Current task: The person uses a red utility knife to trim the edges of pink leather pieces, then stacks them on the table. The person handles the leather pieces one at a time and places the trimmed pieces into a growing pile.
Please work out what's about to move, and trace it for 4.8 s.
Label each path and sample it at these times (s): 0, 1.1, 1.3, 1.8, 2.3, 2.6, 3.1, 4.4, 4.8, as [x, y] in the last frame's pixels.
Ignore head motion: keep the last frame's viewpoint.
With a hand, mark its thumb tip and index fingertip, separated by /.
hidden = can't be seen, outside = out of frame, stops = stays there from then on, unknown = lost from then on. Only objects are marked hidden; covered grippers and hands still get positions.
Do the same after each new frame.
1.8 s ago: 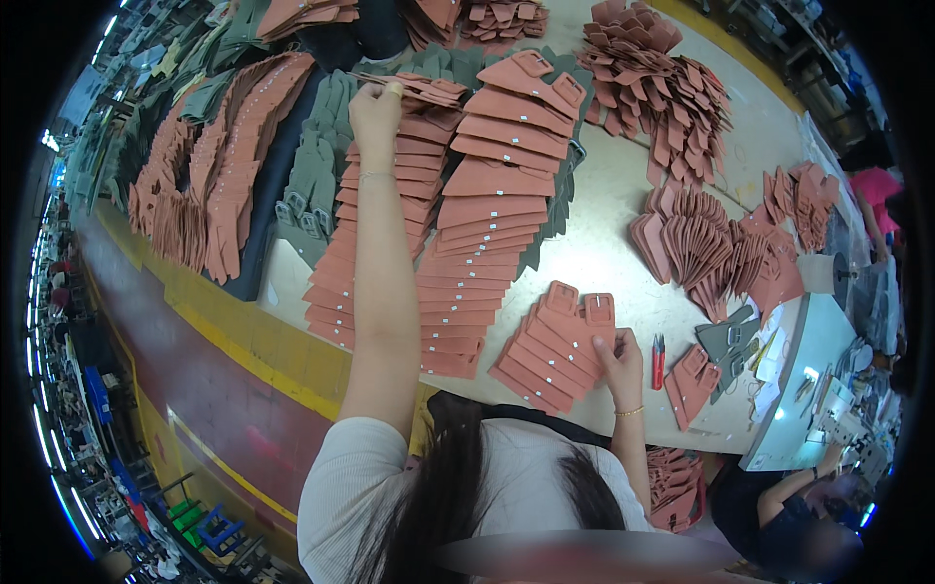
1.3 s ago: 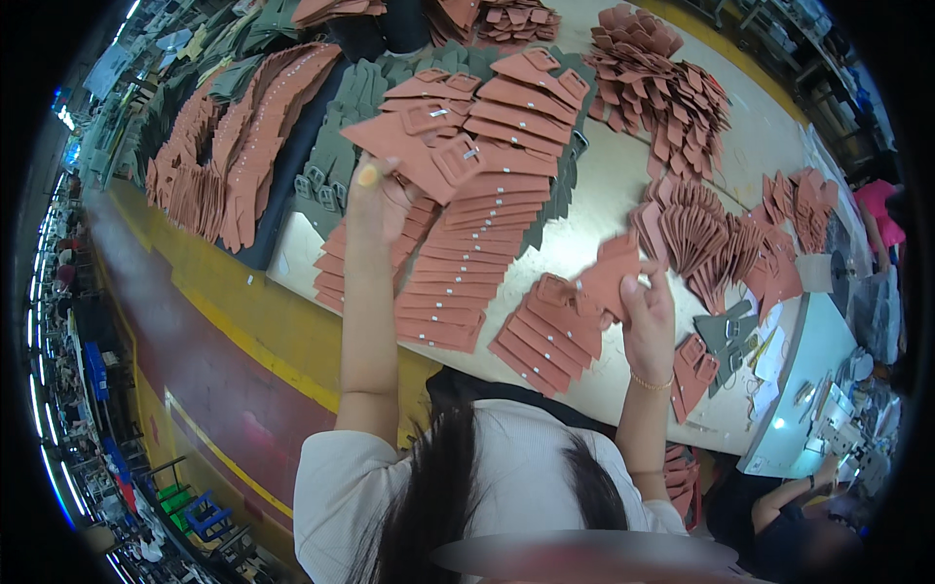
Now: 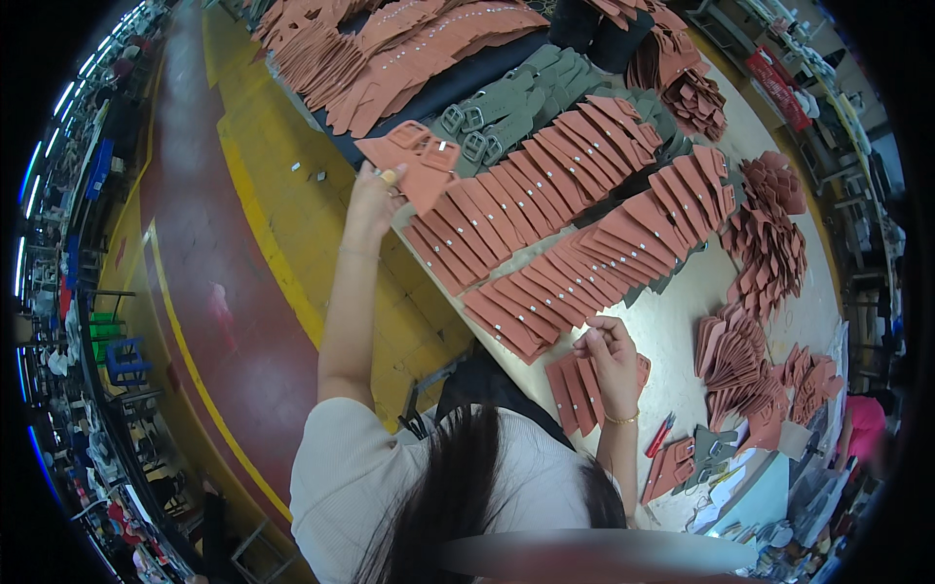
pink leather piece with two buckles: [412, 161] [378, 184] [373, 181] [384, 185] [395, 187] [394, 183] [387, 191] [388, 181] [402, 185]
left hand: [405, 167]/[395, 150] [372, 187]/[365, 195] [361, 182]/[343, 185] [368, 159]/[348, 145] [388, 179]/[375, 164] [414, 191]/[397, 178] [374, 194]/[373, 190] [390, 180]/[362, 165] [403, 171]/[377, 151]
right hand: [591, 330]/[587, 321] [647, 382]/[644, 378] [657, 404]/[656, 398] [637, 409]/[637, 404] [643, 402]/[643, 398] [646, 400]/[646, 397] [640, 403]/[642, 399] [630, 393]/[642, 385] [620, 388]/[639, 381]

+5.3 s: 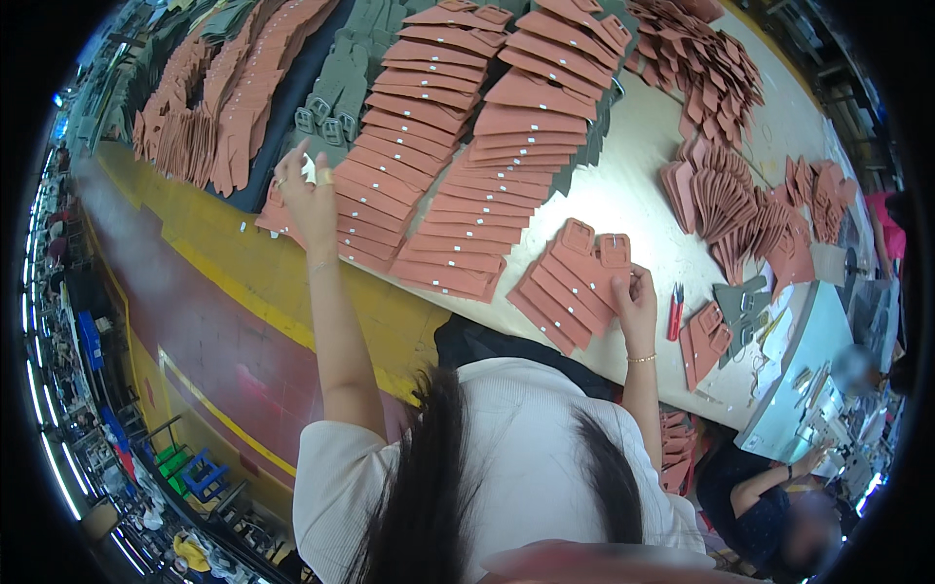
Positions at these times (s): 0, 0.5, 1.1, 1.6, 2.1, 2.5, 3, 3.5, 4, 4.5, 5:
left hand: [325, 158]/[309, 140] [406, 79]/[402, 54] [485, 89]/[470, 53] [475, 131]/[445, 87] [466, 147]/[435, 105] [458, 161]/[426, 127] [443, 190]/[412, 160] [428, 224]/[398, 188] [417, 254]/[386, 212] [415, 264]/[383, 224] [408, 271]/[376, 223]

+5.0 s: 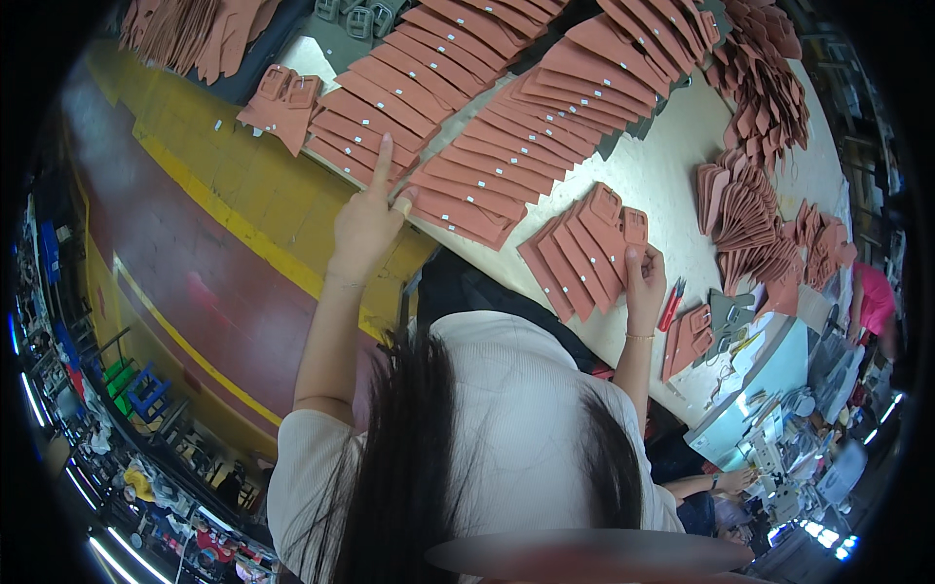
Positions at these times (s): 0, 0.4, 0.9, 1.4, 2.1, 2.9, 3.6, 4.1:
left hand: [409, 196]/[384, 135] [407, 198]/[382, 136] [427, 206]/[381, 137] [431, 213]/[392, 137] [414, 205]/[454, 141] [393, 186]/[432, 127] [401, 195]/[443, 137] [417, 193]/[459, 141]
right hand: [631, 248]/[634, 245] [629, 248]/[634, 245] [630, 247]/[633, 245] [629, 248]/[633, 244] [618, 247]/[626, 242] [610, 239]/[620, 232] [618, 244]/[626, 235] [621, 242]/[628, 237]

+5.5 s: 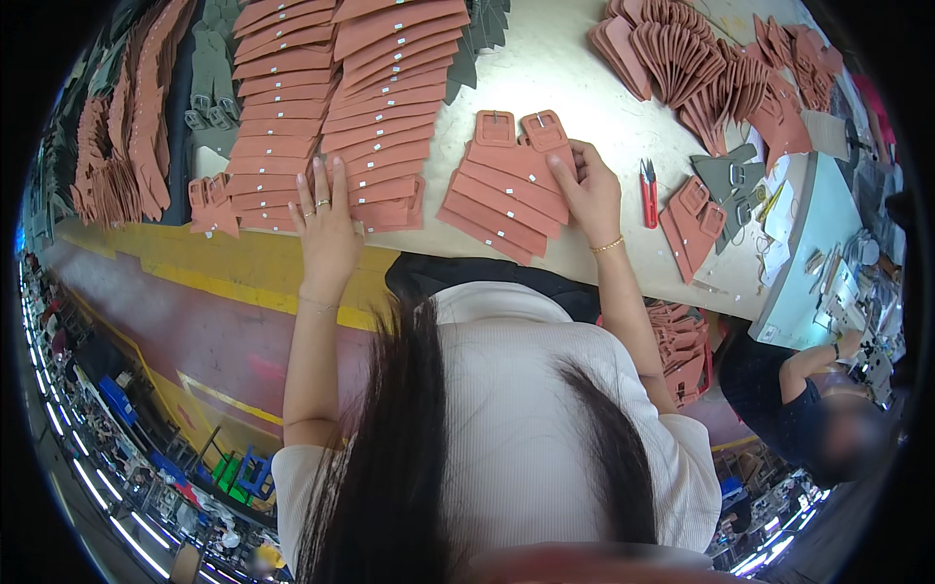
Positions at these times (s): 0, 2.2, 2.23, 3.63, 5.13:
pink leather piece with two buckles: [519, 150] [519, 150] [519, 150] [520, 153] [505, 97]
left hand: [350, 221]/[336, 159] [487, 144]/[481, 82] [487, 143]/[481, 80] [416, 64]/[429, 61] [384, 73]/[385, 57]
right hand: [551, 159]/[563, 148] [560, 155]/[569, 148] [560, 155]/[569, 148] [560, 159]/[567, 154] [499, 65]/[508, 58]

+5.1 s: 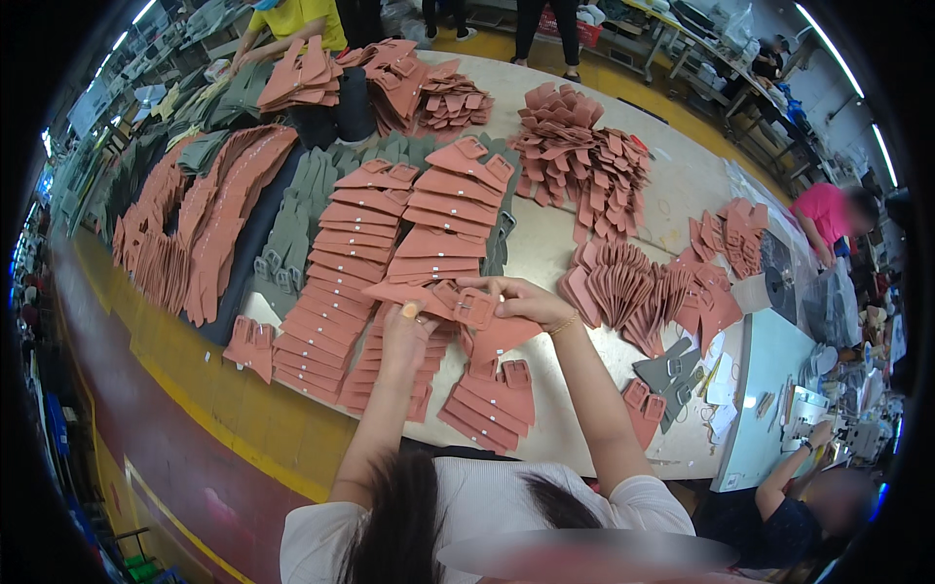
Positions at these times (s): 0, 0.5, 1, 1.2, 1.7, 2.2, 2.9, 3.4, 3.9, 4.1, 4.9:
pink leather piece with two buckles: [431, 302] [402, 322] [414, 344] hidden hidden hidden hidden hidden hidden hidden hidden
pink leather piece with two buckles: [498, 334] [448, 318] [434, 345] [379, 353] [259, 331] [260, 331] [252, 338] stops
left hand: [417, 300]/[418, 286] [425, 354]/[420, 330] [426, 357]/[427, 339] [359, 345]/[355, 344] [252, 336]/[249, 332] [255, 344]/[253, 342] [227, 322]/[216, 322] [278, 304]/[265, 296] [321, 298]/[311, 286] [333, 296]/[323, 284] [407, 288]/[406, 252]
right hand: [496, 310]/[502, 305] [489, 324]/[492, 321] [459, 354]/[466, 350] [459, 362]/[463, 359] [496, 363]/[497, 366] [504, 364]/[505, 367] [533, 401]/[542, 392] [521, 401]/[538, 394] [523, 397]/[530, 387] [519, 395]/[527, 391] [517, 392]/[523, 390]

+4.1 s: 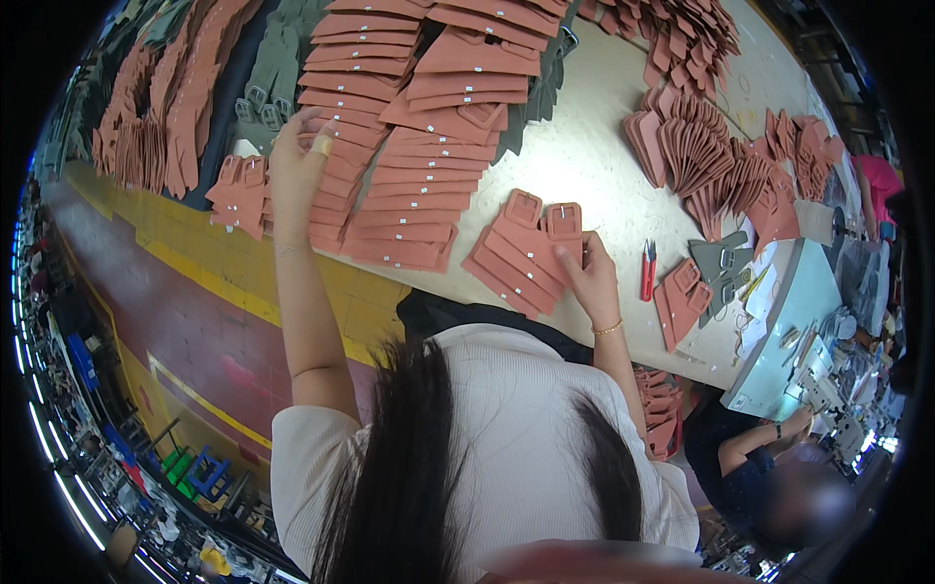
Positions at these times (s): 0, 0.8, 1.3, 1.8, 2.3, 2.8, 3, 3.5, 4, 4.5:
pink leather piece with two buckles: outside outside outside outside outside [502, 1] [497, 53] [467, 79] hidden hidden
pink leather piece with two buckles: [539, 232] [539, 232] [539, 232] [539, 232] [534, 235] [595, 148] [566, 72] [516, 108] [477, 112] [466, 113]
left hand: [331, 125]/[319, 112] [430, 107]/[430, 63] [434, 108]/[436, 48] [399, 80]/[394, 35] outside outside [468, 43]/[497, 27] [478, 96]/[483, 71] [469, 130]/[458, 84] [452, 131]/[439, 82]
right hand: [559, 249]/[569, 245] [557, 244]/[564, 242] [556, 245]/[562, 239] [558, 244]/[564, 240] [563, 245]/[561, 242] [624, 186]/[619, 159] [598, 135]/[589, 107] [543, 157]/[538, 138] [519, 191]/[528, 133] [519, 202]/[554, 141]

